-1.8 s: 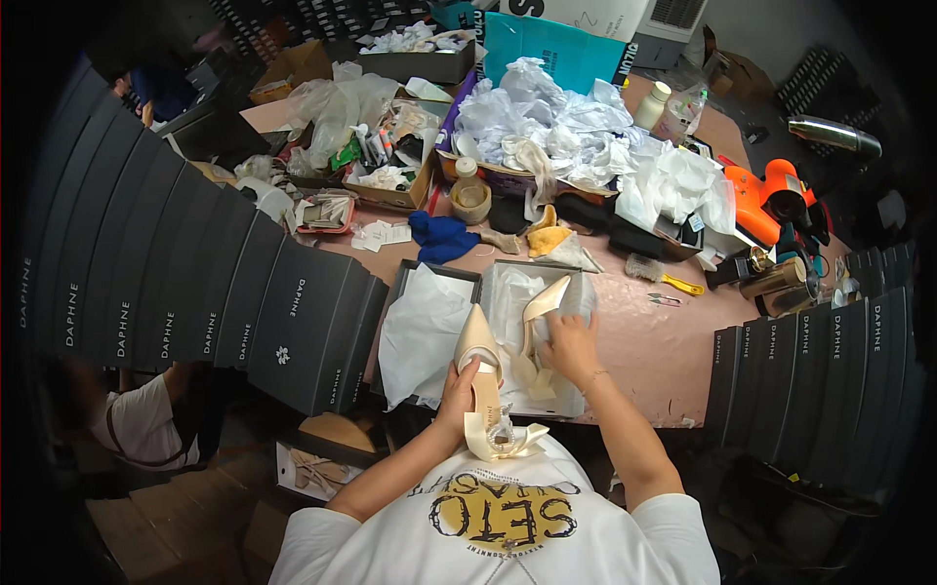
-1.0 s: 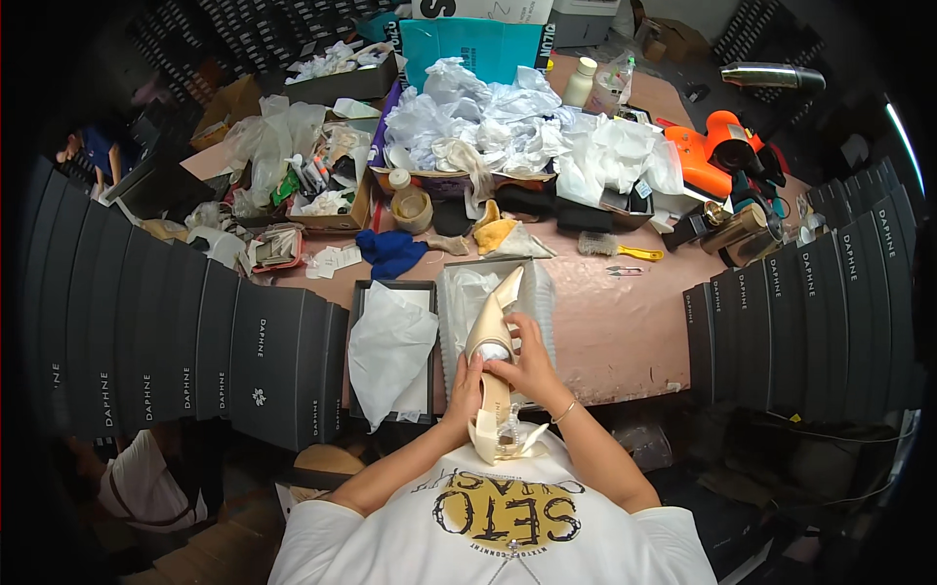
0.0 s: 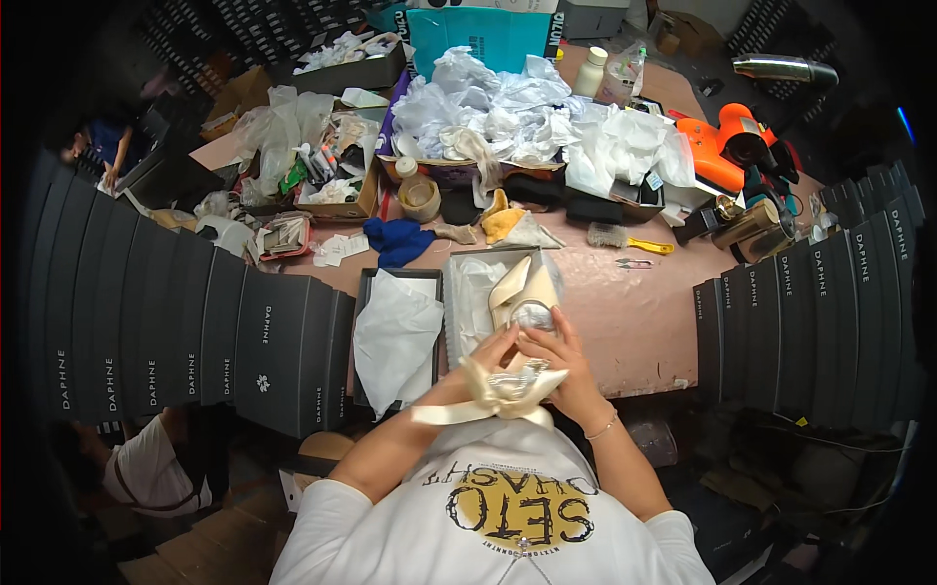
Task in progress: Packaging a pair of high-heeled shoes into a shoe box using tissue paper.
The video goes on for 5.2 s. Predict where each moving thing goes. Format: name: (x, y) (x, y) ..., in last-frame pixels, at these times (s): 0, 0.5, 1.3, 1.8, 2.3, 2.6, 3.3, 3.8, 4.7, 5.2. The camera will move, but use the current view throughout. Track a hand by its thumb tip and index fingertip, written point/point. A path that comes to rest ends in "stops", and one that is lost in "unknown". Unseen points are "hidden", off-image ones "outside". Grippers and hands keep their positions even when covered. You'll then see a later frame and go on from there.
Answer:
cream high-heeled shoe with bow: (530, 333) (594, 337) (538, 338) (543, 342) (549, 356) (511, 449) (524, 434) (578, 426) stops
cream high-heeled shoe with bow: (508, 288) (512, 304) (466, 317) (494, 325) stops
left hand: (515, 325)/(528, 320) (490, 338)/(508, 327) (463, 366)/(481, 342) (482, 365)/(516, 360) (498, 451)/(504, 373) (511, 457)/(526, 413) (492, 431)/(475, 427) (493, 424)/(511, 396) (490, 425)/(505, 398) (487, 425)/(505, 401)
right hand: (533, 371)/(524, 343) (586, 375)/(580, 356) (536, 371)/(526, 354) (532, 372)/(519, 357) (515, 414)/(510, 385) (526, 436)/(530, 421) (525, 428)/(514, 414) (514, 423)/(518, 398) (500, 411)/(510, 400) (502, 422)/(501, 398)

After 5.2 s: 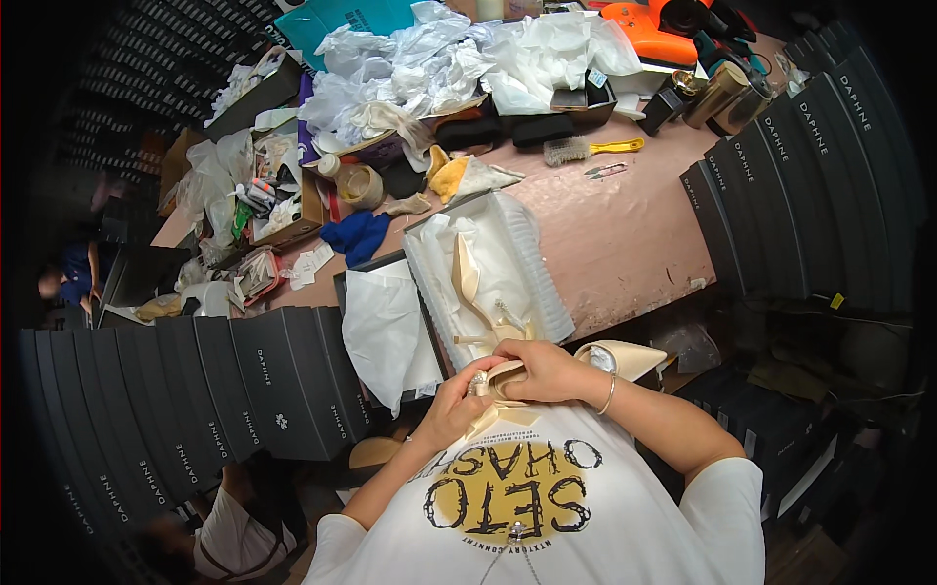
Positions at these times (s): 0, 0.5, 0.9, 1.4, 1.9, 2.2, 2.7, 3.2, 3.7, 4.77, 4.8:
cream high-heeled shoe with bow: (589, 367) (589, 367) (535, 368) (537, 365) (567, 380) (566, 385) (568, 386) (566, 386) (566, 384) (563, 380) (563, 377)
left hand: (487, 398)/(502, 365) (488, 401)/(502, 366) (475, 386)/(495, 354) (490, 364)/(495, 336) (491, 369)/(501, 360) (500, 375)/(507, 362) (502, 371)/(509, 358) (499, 366)/(510, 358) (501, 365)/(508, 356) (504, 356)/(512, 333) (505, 350)/(514, 324)
right hand: (504, 389)/(499, 363) (502, 390)/(502, 364) (516, 386)/(509, 354) (513, 355)/(514, 340) (531, 375)/(523, 357) (534, 376)/(518, 357) (536, 374)/(521, 357) (534, 376)/(527, 356) (535, 373)/(527, 354) (540, 370)/(524, 346) (542, 370)/(523, 344)

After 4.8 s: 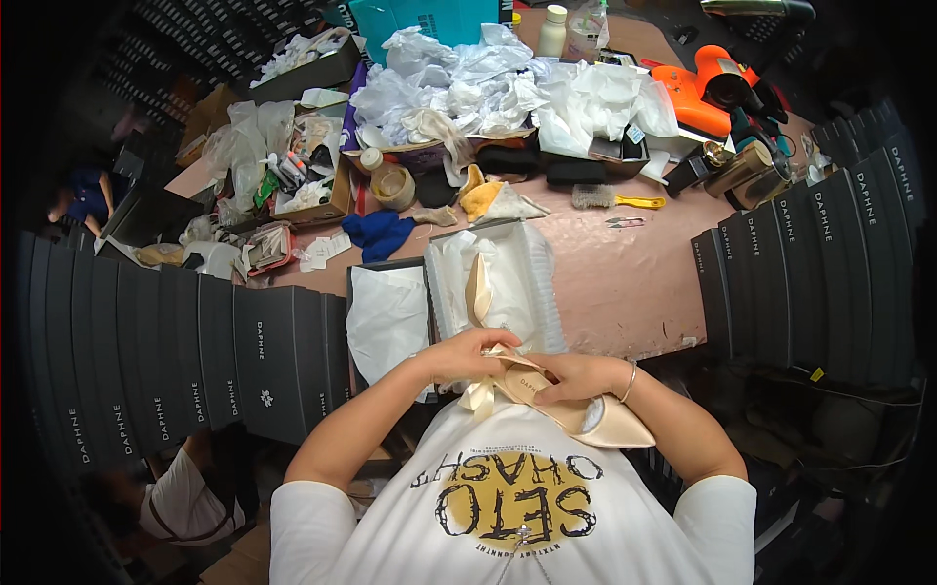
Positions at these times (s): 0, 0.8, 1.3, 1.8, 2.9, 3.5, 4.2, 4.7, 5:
cream high-heeled shoe with bow: (556, 405) (594, 327) (543, 360) (495, 375) (473, 275) (563, 316) (578, 301) (578, 295) (616, 266)
cream high-heeled shoe with bow: (480, 297) (480, 297) (480, 297) (480, 297) (480, 297) (480, 297) (494, 318) (504, 296) (488, 275)
left hand: (508, 371)/(519, 349) (460, 229)/(489, 227) (484, 333)/(458, 300) (479, 325)/(523, 344) (421, 236)/(490, 238) (552, 316)/(552, 300) (486, 340)/(472, 314) (503, 327)/(521, 305) (498, 317)/(506, 311)
right hand: (539, 395)/(524, 369) (582, 317)/(584, 265) (533, 354)/(532, 311) (496, 397)/(476, 371) (526, 370)/(532, 353) (554, 364)/(559, 326) (598, 330)/(601, 291) (588, 324)/(583, 297) (618, 293)/(604, 285)

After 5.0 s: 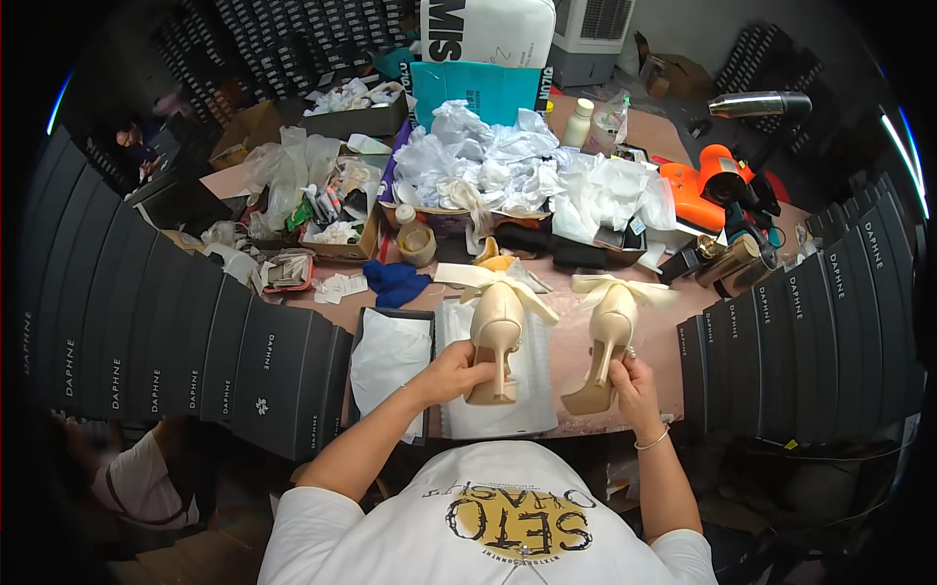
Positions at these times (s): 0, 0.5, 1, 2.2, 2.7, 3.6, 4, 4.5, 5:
cream high-heeled shoe with bow: (606, 339) (532, 366) (544, 388) (586, 364) stops
cream high-heeled shoe with bow: (496, 333) (479, 366) (507, 378) (450, 422) (500, 483) (495, 539) (479, 479) (431, 387) (439, 386)
white tissue bag: (389, 363) (389, 363) (389, 363) (406, 384) (401, 379) (436, 444) (462, 384) (456, 369) (475, 369)
left hand: (499, 370)/(506, 367) (483, 397)/(493, 400) (488, 359)/(513, 372) (425, 338)/(423, 331) (420, 344)/(421, 337) (429, 487)/(434, 487) (414, 406)/(417, 387) (476, 468)/(493, 455) (431, 375)/(436, 366)
right hand: (605, 363)/(594, 356) (541, 394)/(538, 410) (561, 376)/(536, 375) (535, 465)/(511, 441) (575, 505)/(552, 470) (521, 498)/(502, 473) (552, 460)/(513, 446) (466, 428)/(460, 407) (476, 404)/(484, 380)

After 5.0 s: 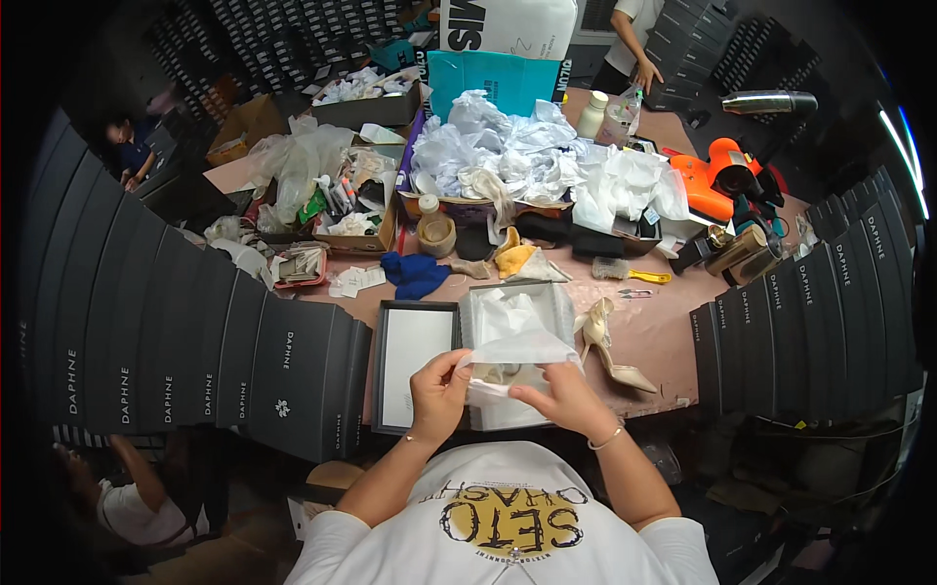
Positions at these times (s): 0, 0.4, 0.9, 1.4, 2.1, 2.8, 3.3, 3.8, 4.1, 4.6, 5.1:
cream high-heeled shoe with bow: (606, 350) (606, 350) (606, 350) (606, 350) (602, 336) (606, 352) (592, 395) (567, 376) (590, 364) hidden hidden
cream high-heeled shoe with bow: (505, 376) (522, 396) hidden hidden hidden hidden hidden hidden hidden hidden hidden
white tissue bag: (515, 358) (531, 385) (496, 391) (610, 402) (523, 370) (523, 370) (523, 370) (523, 370) (523, 370) (523, 370) (508, 347)
white tissue bag: (514, 313) (514, 313) (514, 313) (521, 357) (430, 277) (468, 298) (476, 294) (525, 315) (564, 336) (654, 346) (618, 338)
left hand: (470, 366)/(474, 357) (493, 416)/(489, 404) (444, 405)/(457, 387) (520, 345)/(526, 305) (381, 302)/(375, 316) (445, 330)/(453, 298) (482, 339)/(501, 296) (493, 384)/(509, 338) (563, 432)/(586, 403) (583, 472)/(605, 462) (471, 420)/(472, 424)
right hand: (516, 393)/(521, 369) (551, 396)/(556, 388) (497, 426)/(497, 414) (616, 405)/(604, 392) (591, 357)/(610, 338) (642, 389)/(656, 368) (672, 416)/(636, 406) (615, 378)/(578, 370) (596, 391)/(583, 373) (623, 377)/(626, 361) (517, 385)/(524, 375)

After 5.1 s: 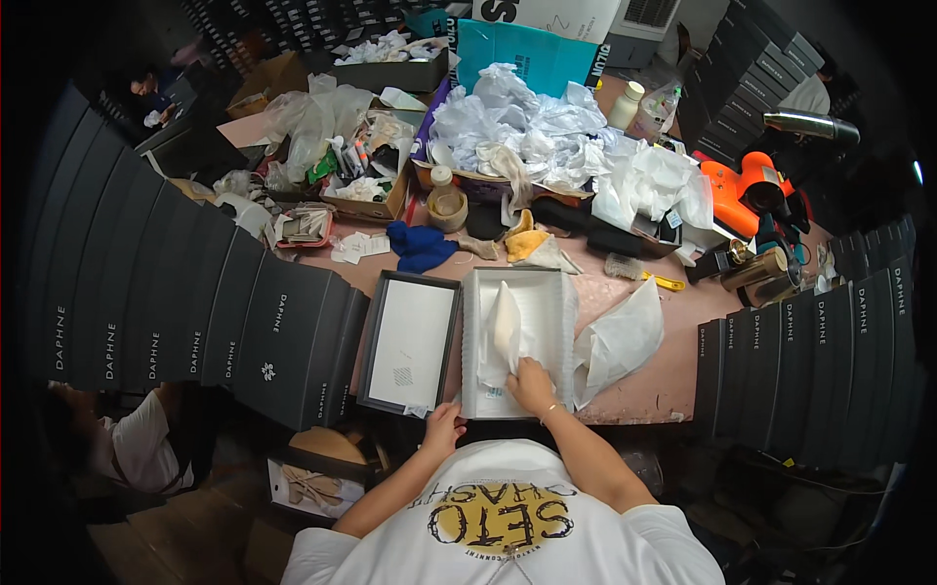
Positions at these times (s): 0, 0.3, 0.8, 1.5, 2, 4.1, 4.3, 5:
white tissue bag: (504, 333) (503, 356) (518, 384) (449, 408) hidden hidden hidden hidden
white tissue bag: (619, 339) (619, 339) (620, 351) (533, 373) (523, 328) hidden hidden hidden
gray shoe box base: (517, 344) (517, 344) (517, 344) (517, 344) (517, 344) (501, 352) (497, 350) (684, 323)
gray shoe box lid: (410, 344) (410, 344) (410, 344) (410, 344) (410, 344) (502, 344) (498, 344) (672, 307)
left hand: (457, 403)/(458, 408) (508, 428)/(507, 413) (525, 382)/(521, 350) (485, 378)/(495, 324) (536, 348)/(506, 327) (459, 385)/(455, 376) (451, 384)/(455, 368) (567, 325)/(596, 325)
right hand: (509, 373)/(518, 364) (500, 391)/(503, 378) (637, 353)/(636, 352) (600, 411)/(570, 380) (526, 380)/(538, 355) (536, 355)/(536, 353) (530, 362)/(533, 362) (633, 459)/(708, 389)

